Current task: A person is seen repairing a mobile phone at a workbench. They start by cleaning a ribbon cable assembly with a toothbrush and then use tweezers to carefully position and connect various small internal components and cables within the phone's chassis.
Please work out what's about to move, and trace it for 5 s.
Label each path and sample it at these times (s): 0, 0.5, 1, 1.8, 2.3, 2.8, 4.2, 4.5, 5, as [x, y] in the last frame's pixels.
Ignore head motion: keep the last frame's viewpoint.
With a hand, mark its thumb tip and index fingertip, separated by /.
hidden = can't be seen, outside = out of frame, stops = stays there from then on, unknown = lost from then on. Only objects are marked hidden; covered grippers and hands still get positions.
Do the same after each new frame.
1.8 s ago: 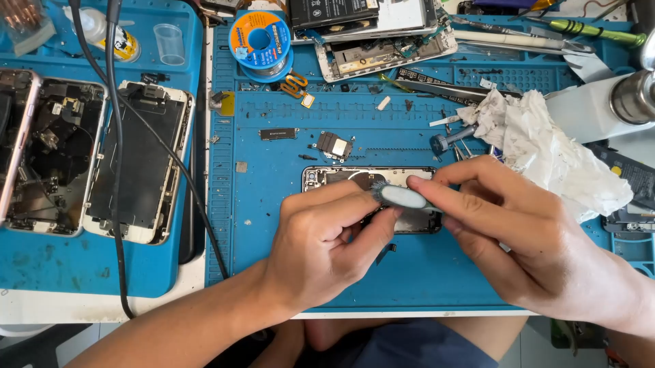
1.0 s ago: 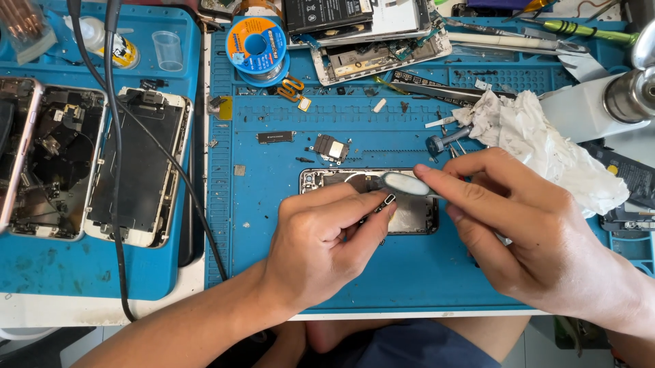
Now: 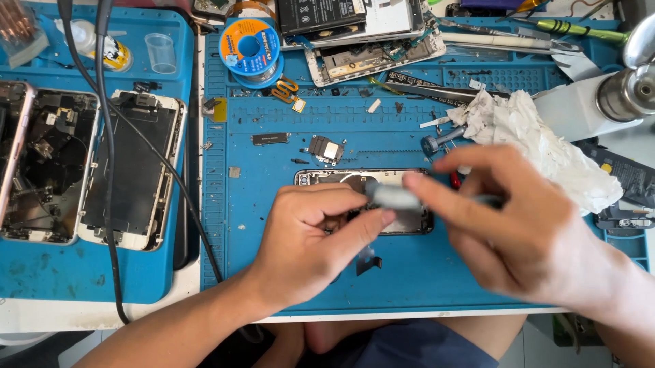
blue-grey toothbrush: [420, 199] [427, 186] [464, 170] [466, 208] [454, 217] [473, 208] [476, 205] [477, 204] [458, 192]
black charging port ribbon cable assembly: [364, 250] [357, 228] [360, 224] [373, 232] [378, 257] [385, 243] [390, 244] [392, 245] [387, 227]
left hand: [390, 214]/[376, 240] [386, 205]/[383, 220] [386, 208]/[384, 219] [413, 236]/[398, 231] [410, 231]/[403, 240] [310, 192]/[352, 235] [365, 208]/[367, 181] [390, 234]/[395, 200] [397, 224]/[399, 206]
right hand: [458, 212]/[420, 179] [470, 204]/[430, 173] [494, 176]/[462, 146] [430, 236]/[441, 238] [427, 240]/[457, 252] [444, 227]/[445, 247] [456, 223]/[444, 246] [455, 223]/[441, 244] [437, 221]/[446, 226]

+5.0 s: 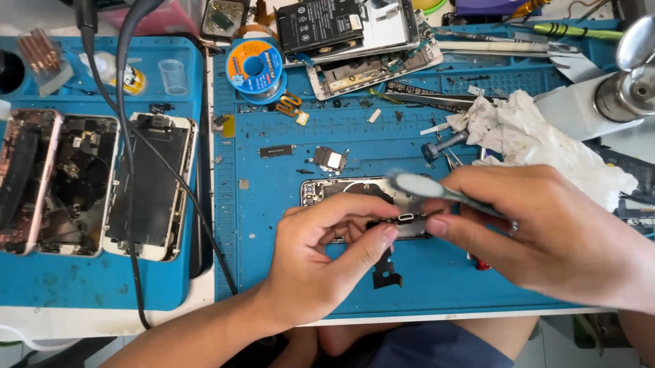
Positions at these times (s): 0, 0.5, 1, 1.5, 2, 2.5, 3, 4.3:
blue-grey toothbrush: [455, 196] [461, 193] [508, 204] [507, 209] [505, 219] [488, 203] [464, 205] [438, 191]
black charging port ribbon cable assembly: [387, 233] [381, 224] [387, 259] [383, 259] [389, 258] [377, 258] [383, 261] [365, 236]
left hand: [395, 230]/[397, 212] [390, 220]/[396, 199] [398, 236]/[392, 245] [395, 240]/[388, 250] [410, 253]/[412, 263] [396, 241]/[391, 260] [400, 240]/[407, 252] [380, 209]/[394, 207]
right hand: [436, 225]/[446, 229] [445, 216]/[432, 212] [446, 221]/[449, 240] [438, 241]/[437, 251] [441, 245]/[446, 259] [479, 233]/[431, 204] [433, 238]/[427, 245] [450, 207]/[429, 156]

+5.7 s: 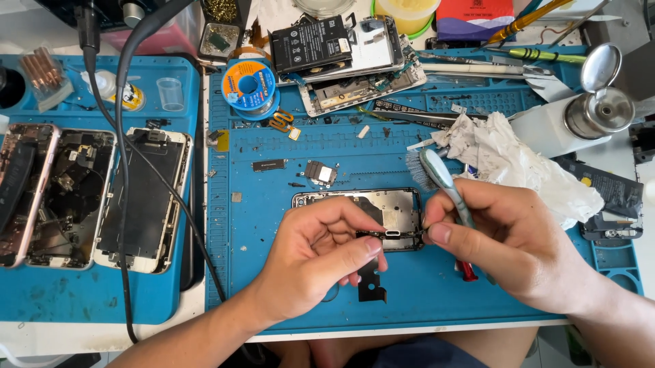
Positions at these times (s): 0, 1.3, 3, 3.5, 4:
blue-grey toothbrush: [460, 204] [458, 206] [418, 234] [424, 234] [432, 241]
black charging port ribbon cable assembly: [374, 248] [357, 206] [380, 264] [380, 256] [385, 266]
left hand: [379, 244]/[378, 240] [373, 221]/[369, 248] unknown
right hand: [435, 227]/[433, 237] [463, 225]/[424, 211] [420, 260]/[431, 283] [421, 253]/[418, 275] [424, 262]/[419, 278]

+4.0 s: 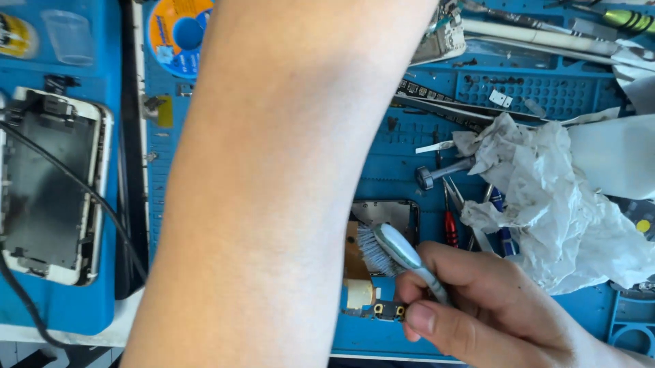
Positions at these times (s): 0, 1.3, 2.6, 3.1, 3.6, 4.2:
blue-grey toothbrush: [425, 274] [457, 264] [355, 281] [343, 270] [361, 265] [432, 281]
black charging port ribbon cable assembly: [362, 294] [369, 311] [321, 279] [317, 278] [320, 270] [336, 294]
left hand: [278, 9]/[242, 30] [362, 335]/[373, 311] [325, 288]/[301, 294] [322, 284]/[302, 293] [323, 285]/[303, 293] [334, 304]/[321, 301]
right hand: [409, 304]/[400, 314] [431, 297]/[401, 284] [395, 334]/[354, 267] [391, 329]/[341, 258] [402, 326]/[354, 273] [403, 310]/[444, 236]

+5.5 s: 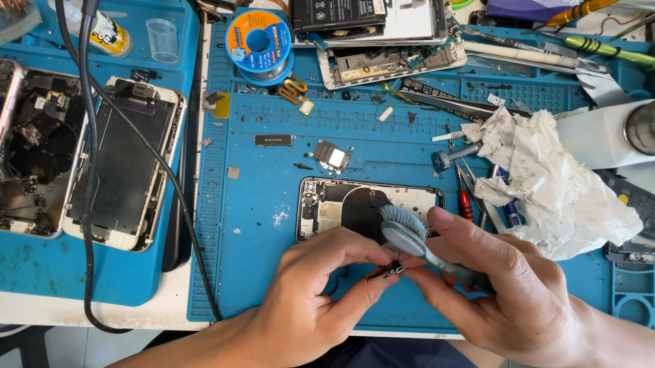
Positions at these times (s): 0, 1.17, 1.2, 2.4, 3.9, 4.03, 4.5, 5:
blue-grey toothbrush: [438, 263] [462, 253] [463, 243] [482, 200] [423, 237] [398, 246] [420, 241] [426, 237]
black charging port ribbon cable assembly: [387, 272] [387, 272] [387, 273] [390, 271] [372, 250] [369, 254] [368, 248] [371, 247]
tiny white oval gasket ring: hidden hidden hidden [440, 243] [415, 178] stops
left hand: [393, 272]/[390, 259] [397, 272]/[388, 269] [397, 271]/[388, 268] [394, 271]/[392, 265] [374, 250]/[368, 256] [372, 248]/[366, 258] [368, 247]/[362, 255] [367, 245]/[362, 250]
right hand: [415, 272]/[448, 213] [442, 262]/[473, 202] [446, 261]/[476, 193] [459, 249]/[477, 149] [441, 273]/[412, 207] [427, 298]/[397, 220] [441, 278]/[416, 216] [437, 290]/[423, 208]

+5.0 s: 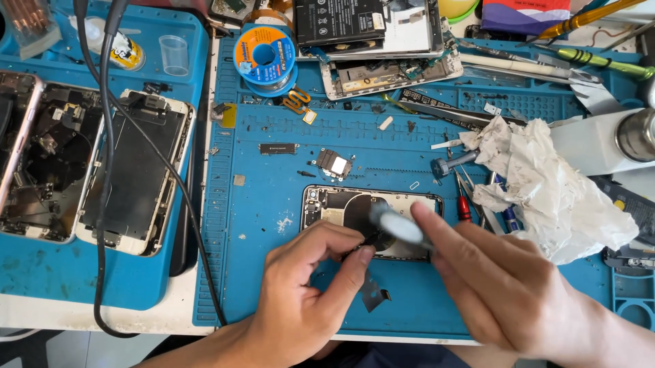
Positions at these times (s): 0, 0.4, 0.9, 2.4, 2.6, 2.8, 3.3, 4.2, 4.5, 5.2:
blue-grey toothbrush: [424, 241] [444, 239] [419, 265] [431, 250] [429, 253] [424, 254] [418, 256] [458, 216] [551, 178] [572, 180]
black charging port ribbon cable assembly: [370, 251] [370, 255] [372, 266] [398, 268] [398, 271] [397, 274] [399, 276] [404, 271] stops
left hand: [366, 250]/[362, 255] [370, 254]/[368, 257] [379, 255]/[372, 264] [389, 267]/[394, 259] [389, 270]/[397, 264] [396, 274]/[403, 264] [398, 275]/[401, 268] [397, 272]/[398, 266] [398, 277]/[401, 270] [402, 279]/[401, 272]
right hand: [435, 294]/[420, 213] [455, 263]/[438, 213] [444, 284]/[402, 240] [424, 274]/[414, 229] [421, 279]/[407, 227] [420, 280]/[403, 226] [417, 273]/[394, 239] [453, 250]/[420, 221] [505, 202]/[503, 151] [528, 209]/[516, 167]

